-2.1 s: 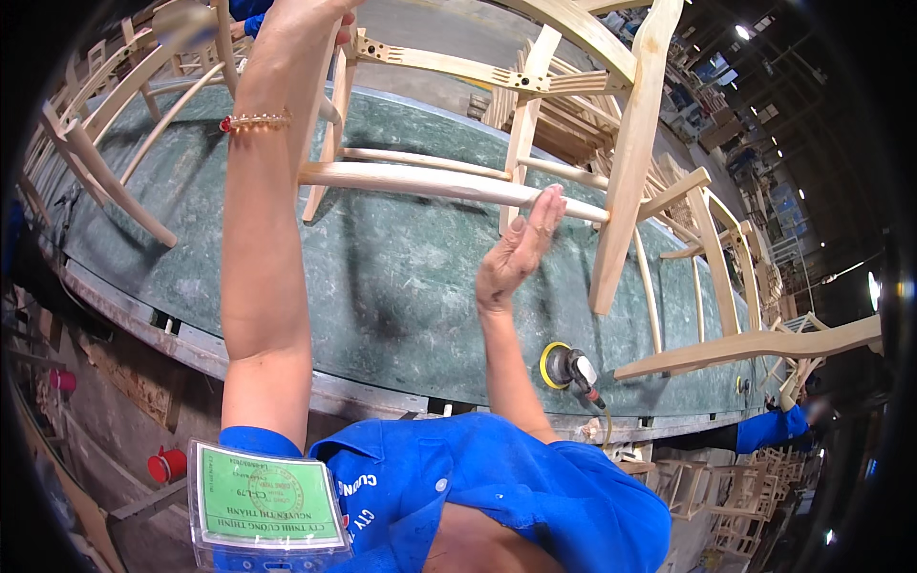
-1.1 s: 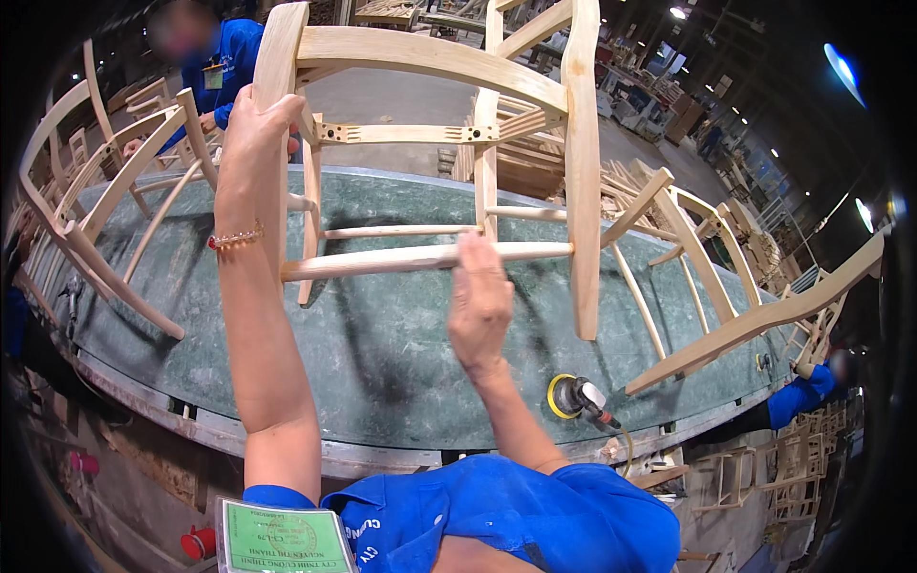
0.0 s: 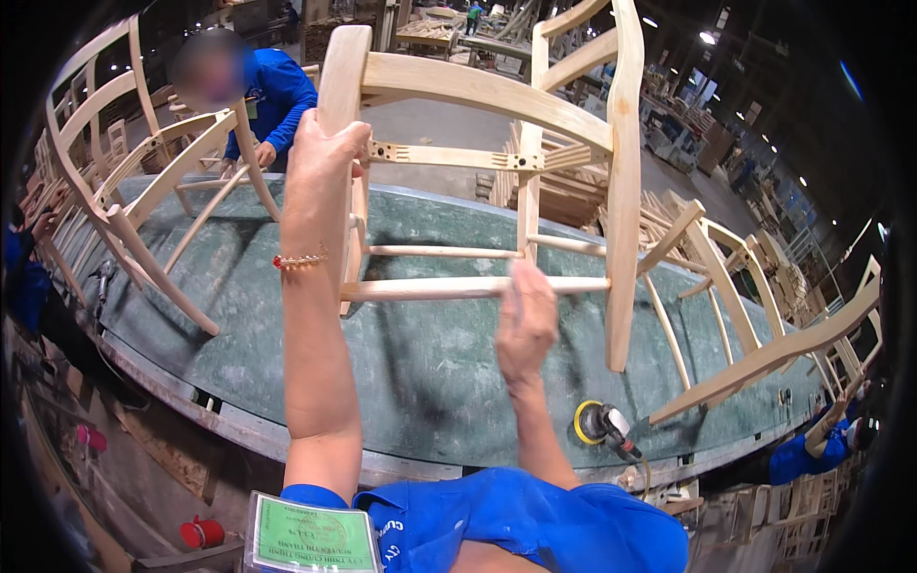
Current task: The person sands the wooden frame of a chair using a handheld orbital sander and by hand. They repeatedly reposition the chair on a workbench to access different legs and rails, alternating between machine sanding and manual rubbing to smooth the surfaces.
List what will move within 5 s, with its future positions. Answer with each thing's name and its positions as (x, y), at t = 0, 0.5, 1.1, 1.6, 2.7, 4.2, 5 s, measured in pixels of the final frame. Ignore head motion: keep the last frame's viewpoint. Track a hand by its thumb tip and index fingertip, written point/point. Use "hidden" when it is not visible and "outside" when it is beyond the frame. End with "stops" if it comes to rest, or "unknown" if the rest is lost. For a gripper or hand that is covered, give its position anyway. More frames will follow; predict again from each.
wooden chair frame: (480, 172) (489, 176) (508, 275) (453, 235) (535, 244) (502, 142) (495, 161)
small piece of sandpaper: (519, 278) (682, 267) (617, 352) (607, 279) hidden (623, 271) (625, 305)
left hand: (370, 123)/(342, 121) (356, 165)/(331, 159) (253, 274)/(225, 252) (374, 349)/(309, 318) (296, 294)/(344, 289) (388, 111)/(386, 120) (404, 94)/(396, 103)
right hand: (509, 292)/(512, 263) (678, 271)/(684, 248) (588, 344)/(628, 325) (603, 273)/(602, 259) (663, 289)/(641, 271) (615, 262)/(629, 250) (611, 291)/(632, 276)

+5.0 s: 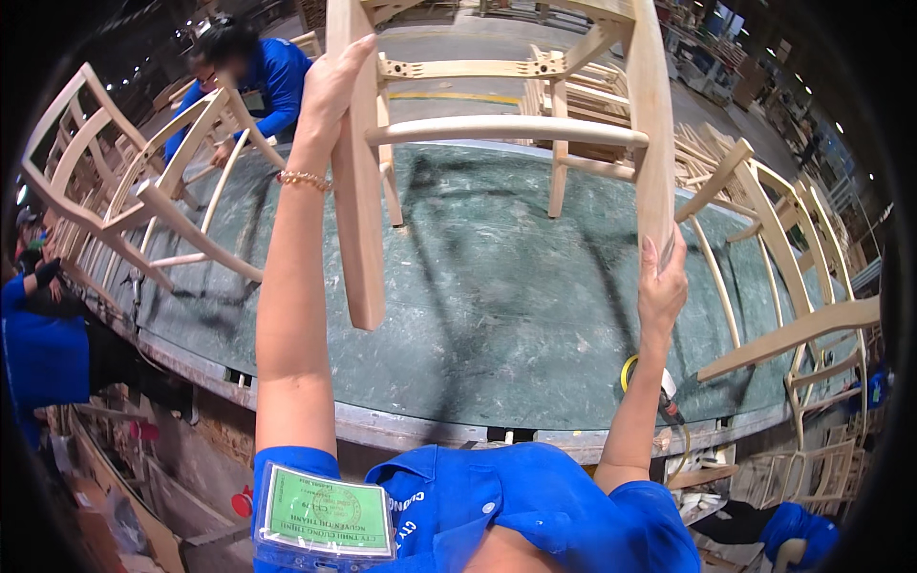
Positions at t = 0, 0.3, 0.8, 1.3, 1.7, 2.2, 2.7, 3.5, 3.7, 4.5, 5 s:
wooden chair frame: (494, 93) (482, 93) (497, 111) (516, 125) (495, 127) (504, 122) (496, 132) (489, 141) (501, 140) stops
orbital sander with yellow pad: (652, 382) (652, 382) (647, 377) (612, 382) (443, 314) (371, 248) (380, 225) (417, 273) (405, 307) (622, 155) (637, 203)
small piece of sandpaper: (666, 255) (647, 304) hidden hidden hidden hidden hidden hidden hidden hidden hidden
left hand: (373, 38)/(372, 50) (362, 41)/(360, 56) (357, 60)/(361, 74) (359, 17)/(377, 24) (342, 19)/(348, 21) (296, 44)/(334, 59) (311, 43)/(349, 58) (317, 39)/(336, 45) (350, 32)/(366, 48) (371, 18)/(375, 28) (371, 17)/(372, 34)
right hand: (649, 239)/(673, 221) (633, 295)/(658, 273) (652, 372)/(675, 352) (609, 387)/(637, 358) (448, 339)/(475, 269) (376, 287)/(425, 186) (377, 256)/(440, 156) (423, 292)/(449, 234) (416, 339)/(439, 265) (619, 120)/(594, 79) (665, 214)/(656, 131)

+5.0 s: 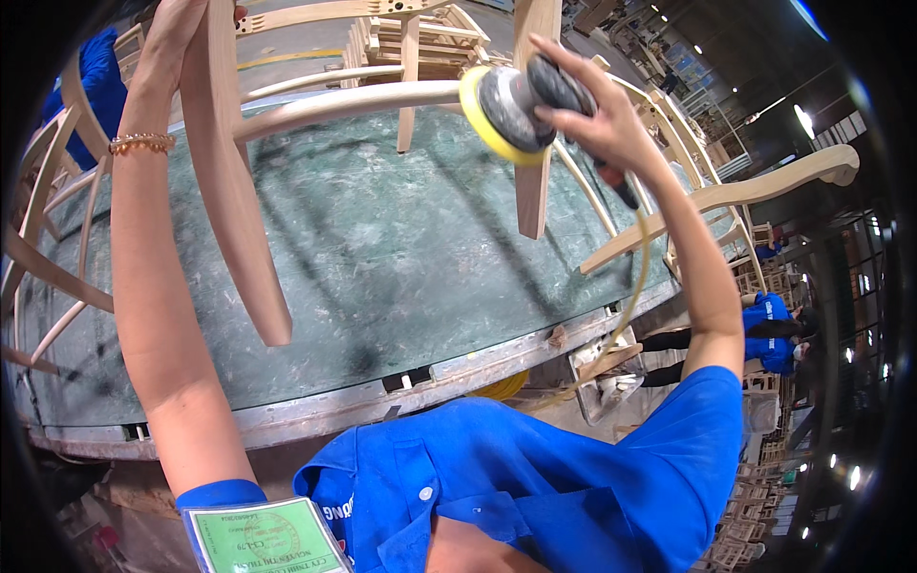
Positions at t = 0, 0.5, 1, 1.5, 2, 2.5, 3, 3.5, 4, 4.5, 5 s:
wooden chair frame: (358, 69) (363, 62) (376, 59) (378, 54) (375, 48) (379, 51) (367, 37) outside outside outside outside
orbital sander with yellow pad: (523, 107) (492, 134) (578, 102) (449, 53) (558, 60) (412, 328) stops
small piece of sandpaper: hidden hidden hidden hidden hidden hidden hidden (541, 133) (525, 104) (529, 105) (533, 132)
left hand: outside outside outside outside outside outside outside (242, 192)/(253, 186) (247, 158)/(242, 153) (250, 156)/(244, 152) (248, 195)/(249, 187)
right hand: (546, 119)/(535, 44) (487, 161)/(444, 147) (561, 122)/(525, 103) (468, 73)/(446, 68) (553, 90)/(521, 73) (426, 350)/(397, 315) (472, 267)/(501, 233) (514, 123)/(519, 110) (511, 96)/(519, 83) (514, 98)/(518, 84) (518, 124)/(524, 105)

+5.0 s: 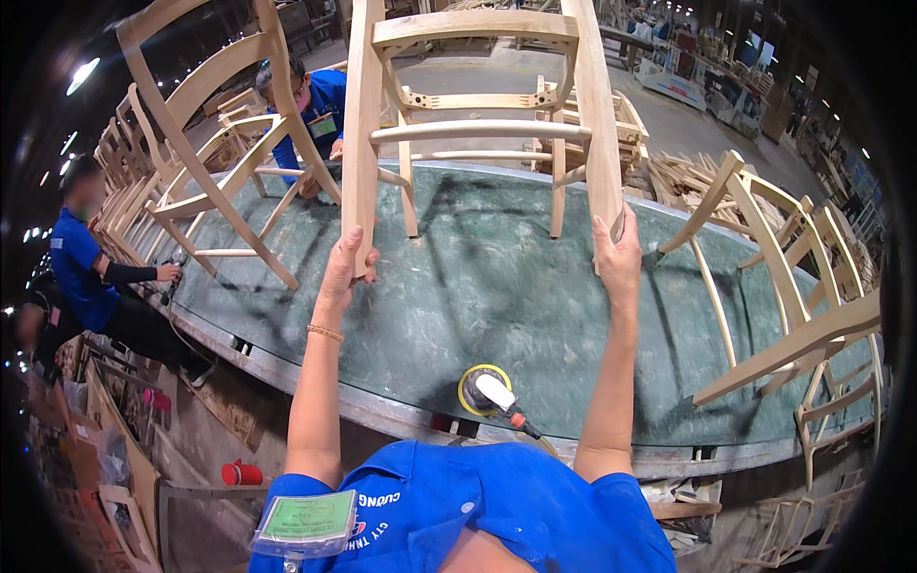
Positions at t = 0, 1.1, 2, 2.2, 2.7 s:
wooden chair frame: (480, 86) (485, 161) (588, 146) (572, 151) (585, 244)
small piece of sandpaper: (619, 226) hidden (544, 341) (541, 346) (468, 362)
left hand: (359, 225)/(378, 223) (368, 344)/(369, 347) (526, 181)/(510, 165) (521, 183)/(504, 165) (496, 179)/(498, 175)
right hand: (598, 215)/(618, 199) (558, 406)/(573, 376) (517, 337)/(548, 325) (513, 340)/(546, 328) (444, 360)/(484, 333)

